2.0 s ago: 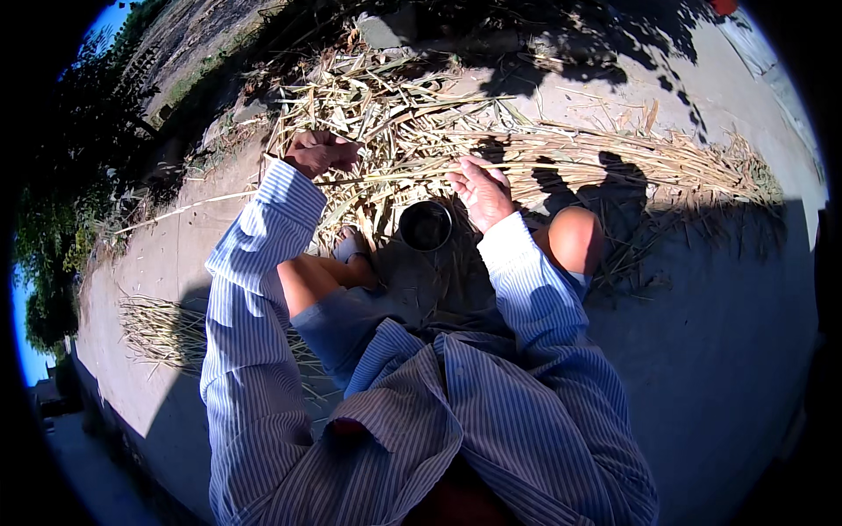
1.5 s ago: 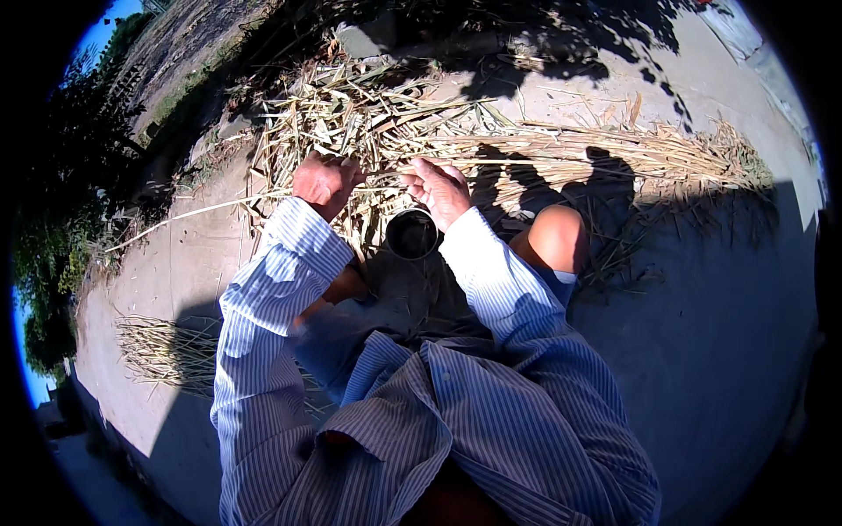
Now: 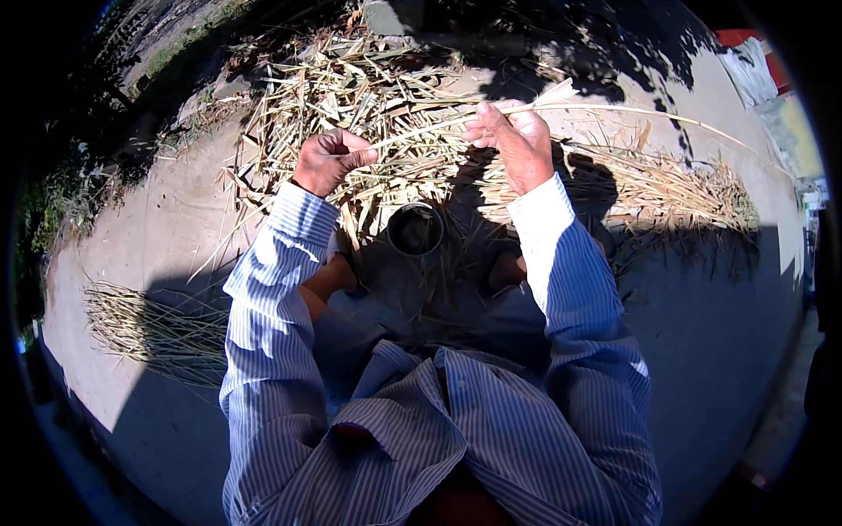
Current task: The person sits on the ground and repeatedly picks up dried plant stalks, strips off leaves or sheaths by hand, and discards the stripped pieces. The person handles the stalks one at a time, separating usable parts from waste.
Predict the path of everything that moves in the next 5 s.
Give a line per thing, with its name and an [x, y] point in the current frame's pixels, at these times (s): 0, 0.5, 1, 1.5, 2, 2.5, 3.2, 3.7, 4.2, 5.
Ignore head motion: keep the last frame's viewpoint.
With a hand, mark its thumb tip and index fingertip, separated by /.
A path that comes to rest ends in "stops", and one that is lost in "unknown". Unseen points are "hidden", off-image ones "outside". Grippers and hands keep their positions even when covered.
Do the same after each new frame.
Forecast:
long thin dried stalk: [421, 131] [432, 112] [453, 85] [443, 91] [456, 98] [447, 99] [438, 105] [446, 102] [449, 83] [455, 87]
left hand: [373, 152]/[365, 149] [342, 85]/[340, 89] [334, 119]/[327, 116] [408, 104]/[398, 103] [418, 104]/[412, 106] [430, 118]/[420, 106] [404, 127]/[392, 116] [358, 87]/[342, 81] [365, 102]/[359, 91] [394, 98]/[396, 89]
right hand: [486, 103]/[481, 110] [490, 85]/[490, 99] [522, 74]/[515, 83] [481, 116]/[479, 115] [502, 80]/[494, 86] [494, 81]/[487, 87] [508, 80]/[504, 83] [518, 82]/[515, 86] [519, 76]/[514, 81] [506, 77]/[502, 84]

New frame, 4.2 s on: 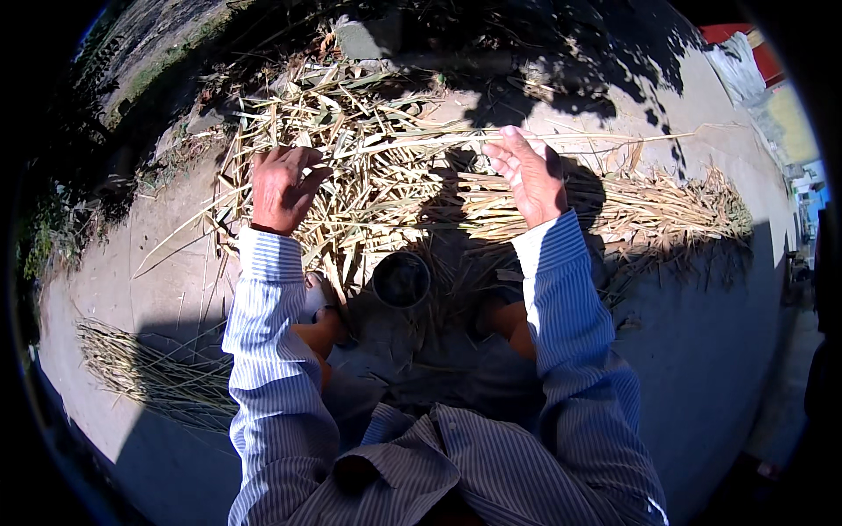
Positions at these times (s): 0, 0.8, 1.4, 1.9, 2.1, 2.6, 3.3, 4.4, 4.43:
long thin dried stalk: [428, 142] [435, 147] [432, 155] [431, 163] [430, 165] [426, 156] [438, 152] [432, 174] [432, 174]
left hand: [332, 170]/[324, 157] [364, 165]/[364, 156] [383, 182]/[382, 171] [378, 132]/[377, 137] [295, 120]/[288, 122] [343, 139]/[343, 144] [398, 174]/[382, 158] [420, 180]/[414, 179] [415, 179]/[410, 178]
right hand: [510, 129]/[503, 131] [495, 131]/[490, 135] [482, 137]/[478, 137] [477, 148]/[473, 145] [493, 142]/[486, 140] [498, 135]/[493, 133] [496, 133]/[494, 133] [456, 152]/[453, 164] [454, 156]/[452, 166]

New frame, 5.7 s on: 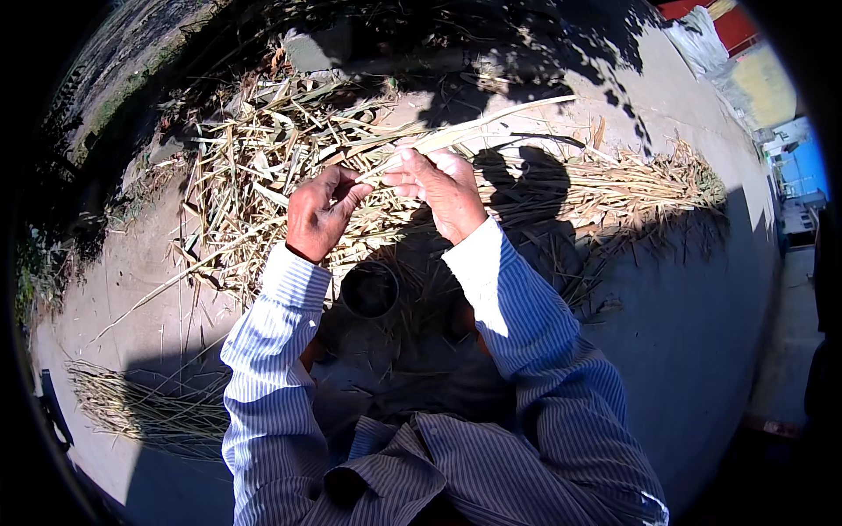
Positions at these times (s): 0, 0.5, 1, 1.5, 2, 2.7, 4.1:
long thin dried stalk: [374, 172] [380, 175] [363, 177] [353, 189] [358, 211] [247, 269] hidden
left hand: [368, 186]/[355, 183] [361, 174]/[352, 175] [303, 184]/[286, 178] [288, 166]/[289, 169] [346, 213]/[335, 213] [336, 233]/[321, 232] [185, 367]/[174, 364]
right hand: [408, 151]/[401, 157] [415, 153]/[409, 155] [444, 135]/[442, 137] [409, 156]/[407, 156] [402, 168]/[405, 162] [433, 169]/[437, 155] [482, 308]/[485, 306]

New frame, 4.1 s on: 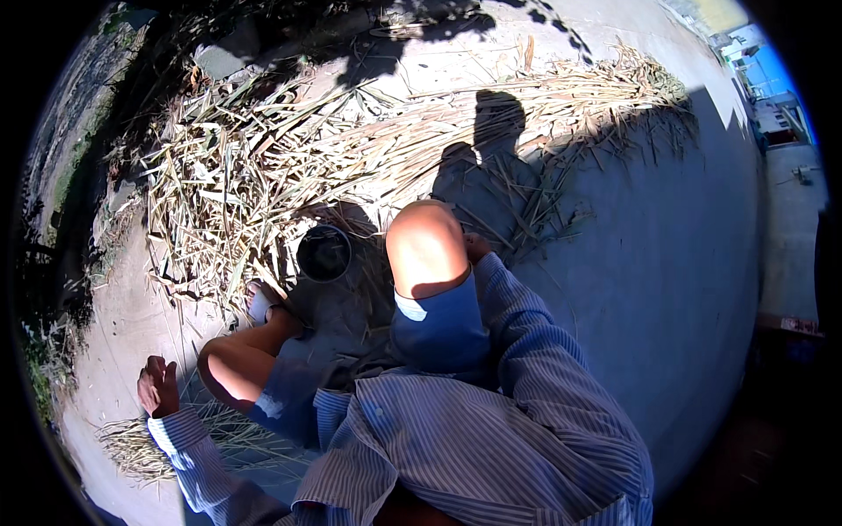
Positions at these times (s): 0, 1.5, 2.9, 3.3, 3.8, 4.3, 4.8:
left hand: [173, 363]/[164, 362] [320, 250]/[317, 230] [330, 247]/[325, 228] [325, 252]/[320, 233] [334, 237]/[323, 227] [328, 246]/[324, 229] [326, 254]/[323, 232]
right hand: [455, 245]/[460, 243] [448, 164]/[457, 170] [443, 124]/[451, 117] [453, 148]/[458, 145] [476, 159]/[472, 152] [506, 150]/[524, 151] [450, 153]/[453, 163]

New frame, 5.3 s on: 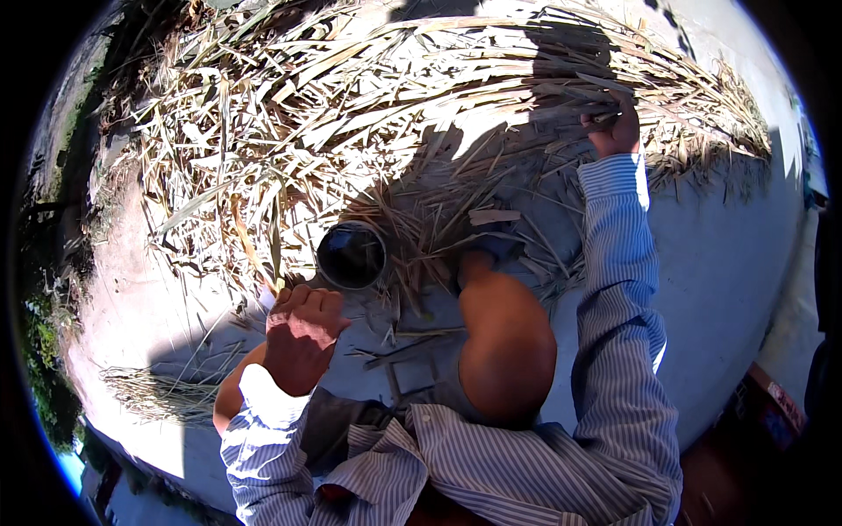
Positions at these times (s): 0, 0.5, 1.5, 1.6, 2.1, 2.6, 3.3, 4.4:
long dried stalk with tan sheaths: hidden [492, 118] [535, 107] [522, 113] [514, 115] [292, 198] [287, 174] [280, 133]
left hand: [342, 330]/[335, 300] [342, 334]/[336, 303] [332, 293]/[324, 266] [322, 263]/[311, 232] [229, 263]/[216, 261] [130, 391]/[113, 397] [120, 359]/[116, 342] [141, 270]/[117, 247]
right hand: [609, 92]/[607, 93] [495, 141]/[506, 121] [558, 111]/[551, 99] [524, 116]/[520, 108] [499, 137]/[506, 125] [442, 84]/[437, 93] [392, 79]/[386, 81] [337, 75]/[343, 86]

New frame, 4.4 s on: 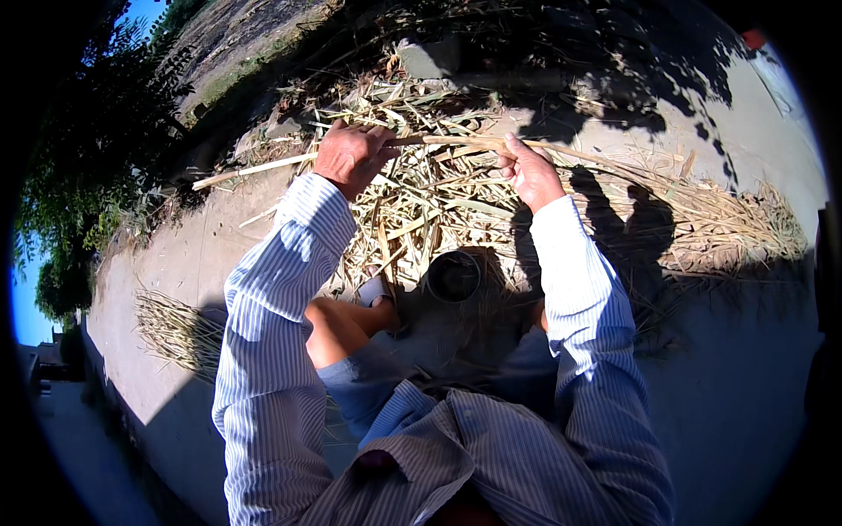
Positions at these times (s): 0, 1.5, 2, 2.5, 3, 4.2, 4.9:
long dried stalk with tan sheaths: [487, 143] [493, 157] [484, 164] [498, 152] [463, 159] [474, 153] [462, 116]
left hand: [393, 155]/[386, 138] [429, 159]/[421, 162] [370, 105]/[361, 107] [382, 155]/[371, 149] [413, 160]/[405, 145] [406, 136]/[393, 113] [165, 231]/[162, 221]
right hand: [509, 136]/[507, 143] [503, 143]/[499, 148] [492, 154]/[483, 157] [511, 142]/[504, 145] [482, 147]/[474, 153] [488, 145]/[479, 149] [500, 104]/[491, 108]

